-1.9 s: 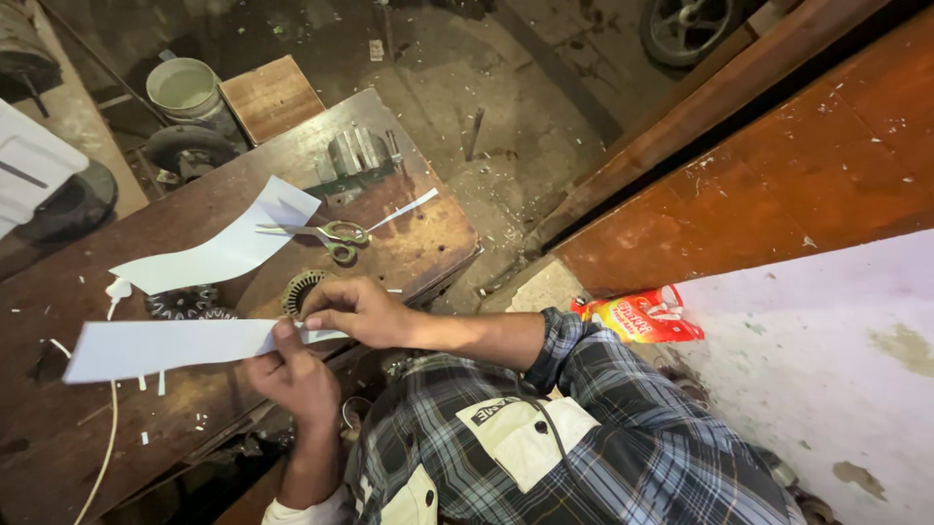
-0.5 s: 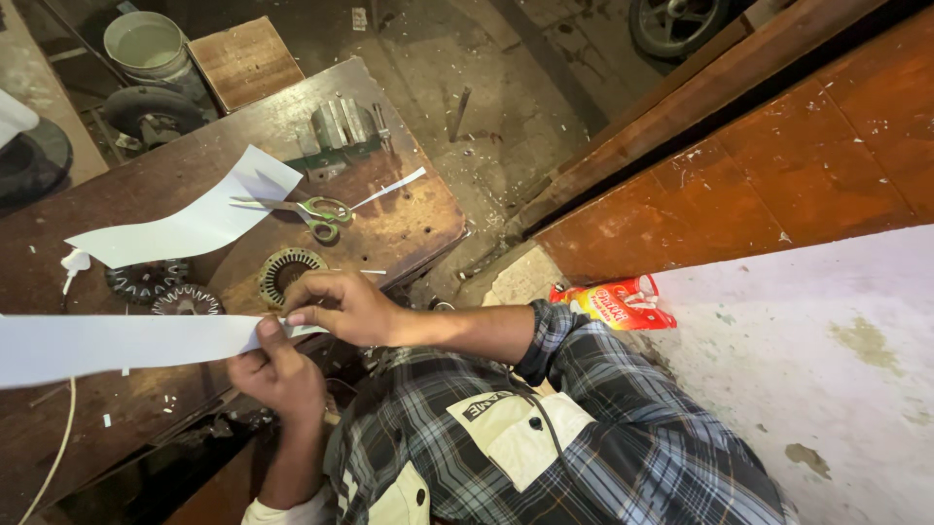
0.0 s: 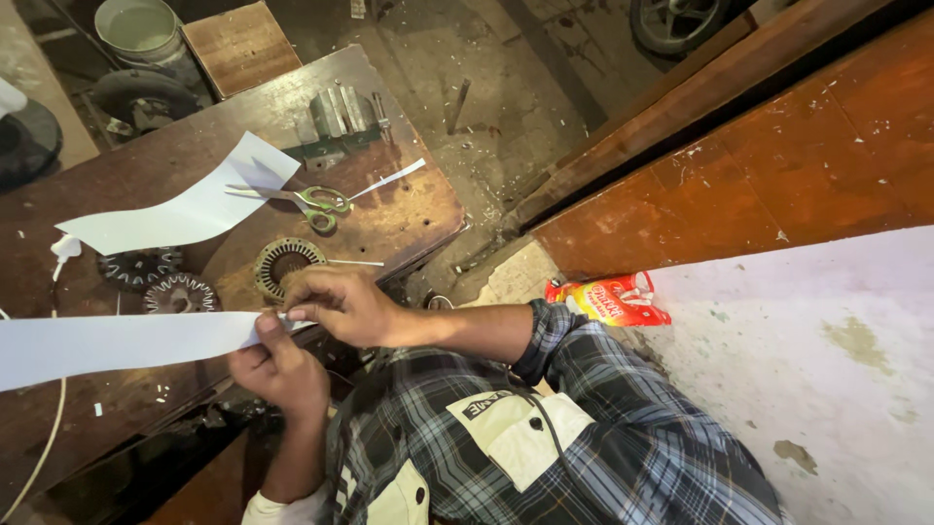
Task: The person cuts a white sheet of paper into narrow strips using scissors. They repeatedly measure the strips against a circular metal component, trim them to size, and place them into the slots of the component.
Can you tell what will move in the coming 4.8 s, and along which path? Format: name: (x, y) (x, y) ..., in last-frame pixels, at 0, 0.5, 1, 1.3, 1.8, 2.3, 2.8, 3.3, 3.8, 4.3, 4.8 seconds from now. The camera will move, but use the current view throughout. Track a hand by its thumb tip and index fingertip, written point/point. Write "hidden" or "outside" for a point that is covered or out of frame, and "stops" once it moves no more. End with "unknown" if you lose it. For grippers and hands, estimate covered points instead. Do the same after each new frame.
long white paper strip: (146, 341) (167, 323) (176, 305) (176, 311) (173, 319) (178, 306) (177, 296) (178, 289) (176, 293) (172, 309) (163, 296)
left hand: (265, 317)/(272, 316) (284, 311)/(291, 312) (291, 306)/(294, 307) (301, 301)/(305, 305) (303, 300)/(310, 300) stops
right hand: (295, 314)/(292, 306) (311, 313)/(309, 304) (319, 307)/(316, 301) (321, 302)/(318, 294) (325, 298)/(319, 290) (324, 297)/(322, 290) stops

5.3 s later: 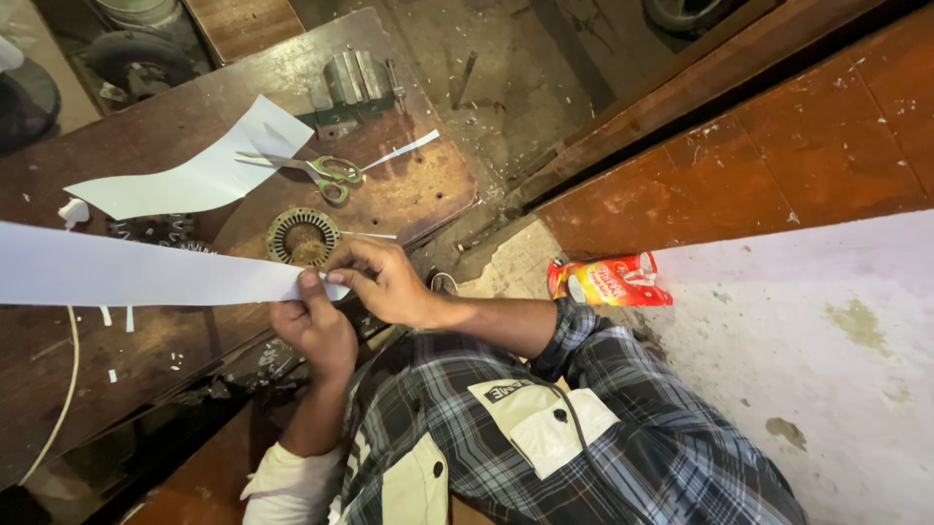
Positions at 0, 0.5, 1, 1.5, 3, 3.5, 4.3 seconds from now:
long white paper strip: (163, 276) (155, 273) (158, 288) outside (47, 120) (184, 46) (427, 249)
left hand: (309, 274)/(316, 277) (327, 281)/(336, 282) (321, 283)/(327, 283) (293, 291)/(301, 291) (292, 296)/(282, 285) (305, 277)/(301, 253) (330, 299)/(318, 278)
right hand: (336, 277)/(334, 269) (351, 284)/(350, 279) (345, 283)/(344, 276) (320, 288)/(319, 286) (326, 275)/(318, 270) (334, 329)/(330, 316) (341, 295)/(328, 282)

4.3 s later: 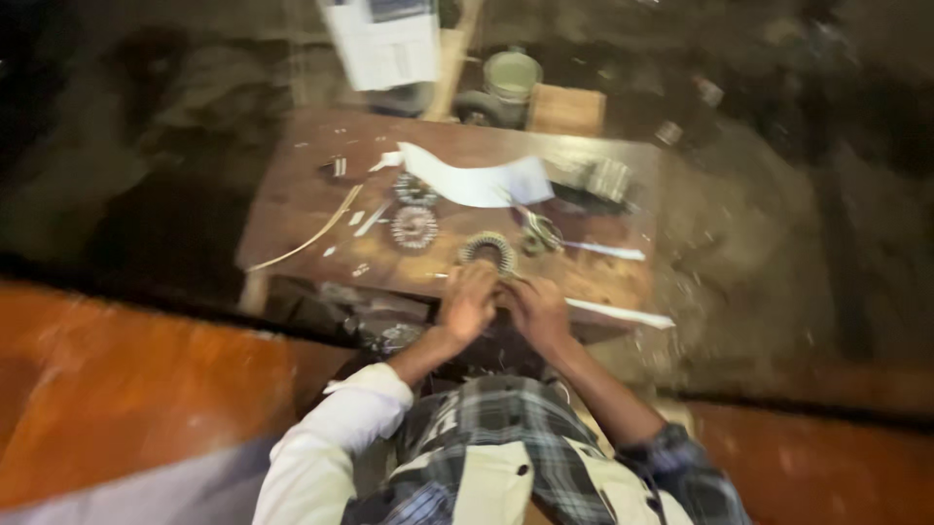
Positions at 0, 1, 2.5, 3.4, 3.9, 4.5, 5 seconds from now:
long white paper strip: (591, 308) (540, 293) (550, 291) (561, 265) (560, 267) (561, 263) (577, 268)
green-handled scissors: (531, 223) (531, 223) (526, 212) (522, 348) (505, 342) (506, 336) (545, 289)
left hand: (490, 297)/(496, 276) (450, 311)/(451, 306) (489, 327)/(492, 322) (485, 314)/(481, 301) (484, 310)/(483, 299) (484, 309)/(483, 300) (487, 333)/(489, 321)
right hand: (506, 297)/(507, 281) (547, 295)/(557, 269) (547, 232)/(545, 217) (527, 382)/(522, 367) (503, 366)/(499, 345) (504, 363)/(502, 340) (531, 329)/(547, 291)

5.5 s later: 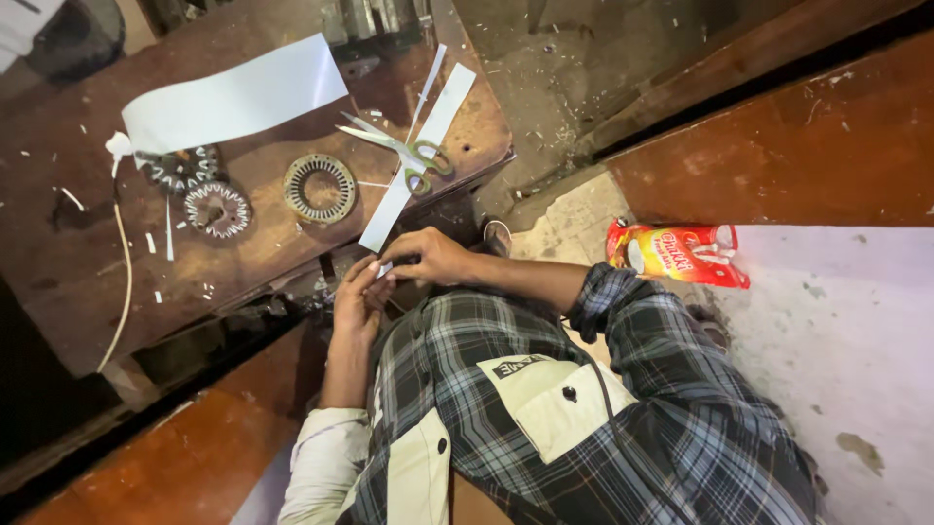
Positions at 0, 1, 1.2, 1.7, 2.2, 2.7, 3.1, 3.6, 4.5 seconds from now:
long white paper strip: (417, 157) (412, 175) (410, 181) (415, 174) stops
slotted metal stator ring: (320, 188) (320, 188) (320, 188) (320, 188) (324, 197) (343, 224) (330, 244) (333, 247) (307, 274)
small white paper piece: (384, 270) (407, 248) (425, 240) (425, 244) (436, 230) (403, 233) (382, 242) stops
left hand: (372, 266)/(373, 258) (381, 256)/(363, 244) (382, 250)/(365, 237) (414, 247)/(402, 235) (356, 223)/(342, 201) (319, 219)/(346, 194) (312, 235)/(341, 209) (324, 241)/(350, 212) (326, 254)/(348, 218)
right hand: (394, 278)/(383, 263) (415, 247)/(416, 242) (434, 240)/(436, 236) (435, 244)/(435, 241) (445, 232)/(449, 228) (414, 241)/(418, 237) (393, 243)/(398, 245) (392, 249)/(393, 241) (400, 240)/(391, 233)

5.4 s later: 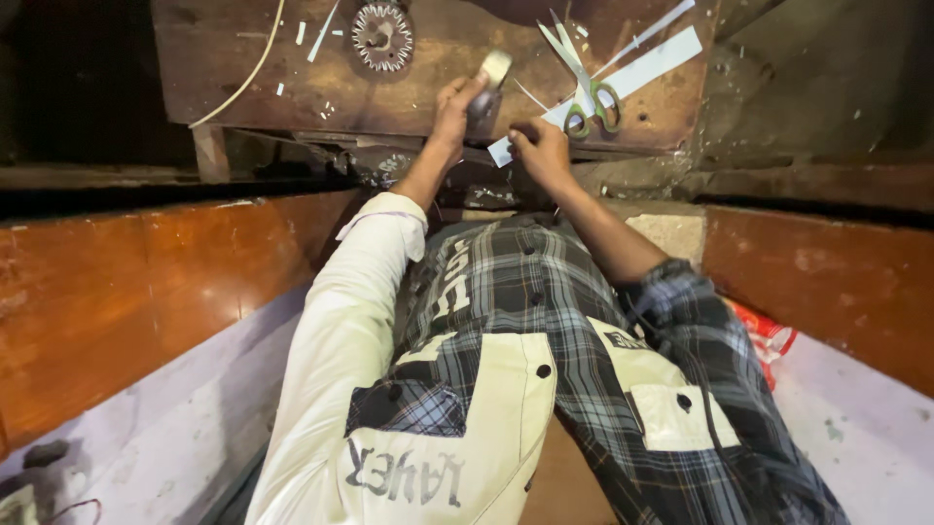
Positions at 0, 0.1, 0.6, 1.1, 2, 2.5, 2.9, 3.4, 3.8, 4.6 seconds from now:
green-handled scissors: (585, 85) (585, 85) (585, 85) (585, 85) (585, 85) (584, 91) (572, 79) (574, 78) (556, 103) (524, 115)
slotted metal stator ring: (489, 85) (487, 82) (475, 80) (485, 84) (476, 114) (475, 70) stops
small white paper piece: hidden hidden hidden hidden hidden (443, 88) (484, 81) (480, 97) (473, 101) (479, 97)
left hand: (480, 78)/(486, 90) (475, 78)/(482, 88) (447, 69)/(439, 86) (447, 100)/(453, 90) (444, 118)/(445, 104) (442, 102)/(441, 79) (483, 89)/(481, 60) (478, 93)/(481, 74) (465, 98)/(468, 78) (477, 96)/(478, 75)
right hand: (512, 132)/(514, 124) (505, 127)/(505, 121) (474, 116)/(477, 104) (480, 116)/(480, 109) (480, 136)/(486, 125) (580, 104)/(590, 89) (589, 106)/(597, 86) (580, 117)/(600, 62) (556, 159)/(551, 112) (498, 164)/(518, 111)

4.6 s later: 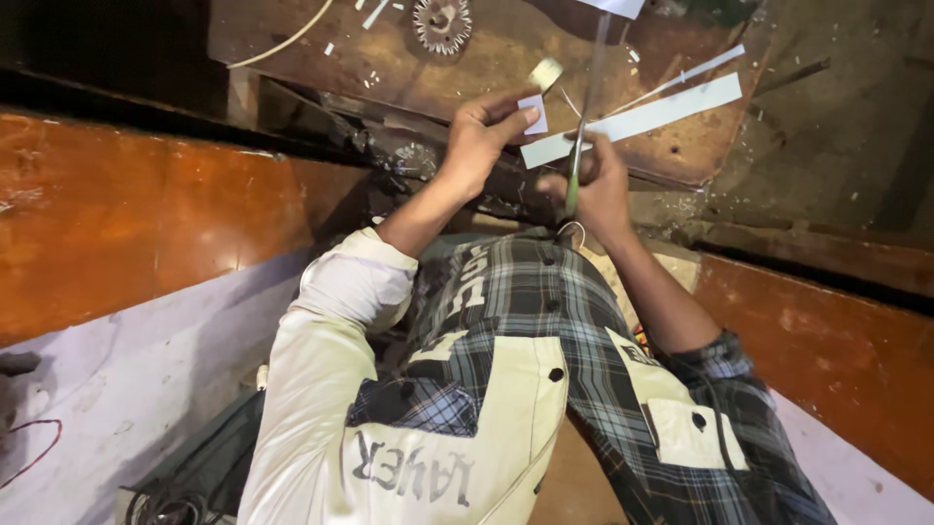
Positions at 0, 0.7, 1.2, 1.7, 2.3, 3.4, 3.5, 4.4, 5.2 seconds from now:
green-handled scissors: (581, 143) (561, 172) (566, 167) (611, 123) (617, 116) stops
slotted metal stator ring: (543, 77) (543, 77) (543, 77) (543, 77) (539, 96) (515, 134) (507, 133) (520, 133) (505, 129)
small white paper piece: (533, 115) (535, 109) (544, 122) (537, 163) (573, 161) (551, 163) (550, 158) (555, 158) (549, 163)
left hand: (531, 115)/(536, 94) (536, 106)/(538, 83) (543, 117)/(547, 95) (533, 151)/(537, 136) (520, 96)/(506, 96) (480, 118)/(516, 95) (479, 123)/(516, 96) (481, 124)/(521, 103) (439, 87)/(496, 69)
right hand: (538, 183)/(566, 136) (528, 227)/(547, 159) (528, 220)/(553, 149) (598, 152)/(611, 123) (572, 160)/(580, 157) (557, 167)/(572, 177) (560, 160)/(572, 167) (566, 174)/(571, 165) (558, 175)/(571, 169)

